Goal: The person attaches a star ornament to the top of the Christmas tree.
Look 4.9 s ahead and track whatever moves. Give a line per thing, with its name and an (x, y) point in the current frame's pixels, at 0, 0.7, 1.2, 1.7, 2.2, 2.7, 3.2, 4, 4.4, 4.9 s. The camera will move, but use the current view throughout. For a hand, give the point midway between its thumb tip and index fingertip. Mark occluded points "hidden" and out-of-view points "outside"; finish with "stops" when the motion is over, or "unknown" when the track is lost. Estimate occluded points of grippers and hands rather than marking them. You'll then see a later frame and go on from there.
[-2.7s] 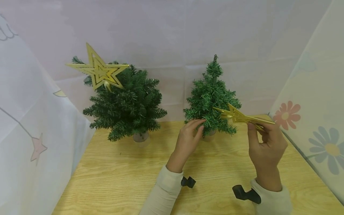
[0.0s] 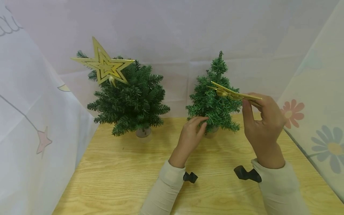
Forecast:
gold star tree topper: (231, 94) (231, 89) (230, 82) (233, 78) (234, 72) (232, 68) (235, 62) (235, 56) (235, 53) (234, 52)
right hand: (241, 96) (242, 91) (240, 85) (242, 81) (243, 75) (241, 70) (244, 64) (244, 57) (243, 54) (242, 53)

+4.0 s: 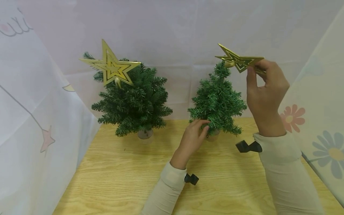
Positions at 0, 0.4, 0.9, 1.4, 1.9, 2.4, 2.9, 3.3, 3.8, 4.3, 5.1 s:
gold star tree topper: (239, 61) (239, 58) (238, 57) (238, 55) (238, 54) (236, 53) (235, 52) (234, 52) (234, 50) (233, 50) (230, 50)
right hand: (248, 62) (247, 59) (246, 58) (245, 55) (244, 54) (244, 53) (242, 51) (241, 51) (240, 51) (240, 49) (237, 47)

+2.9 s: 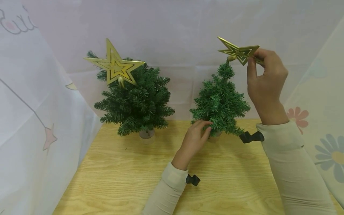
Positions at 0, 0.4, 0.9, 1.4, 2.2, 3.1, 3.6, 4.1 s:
gold star tree topper: (240, 53) (239, 53) (239, 51) (238, 51) (235, 51) (237, 46) (235, 42) (234, 40)
right hand: (247, 53) (246, 53) (245, 52) (245, 50) (242, 48) (245, 46) (244, 38) (243, 35)

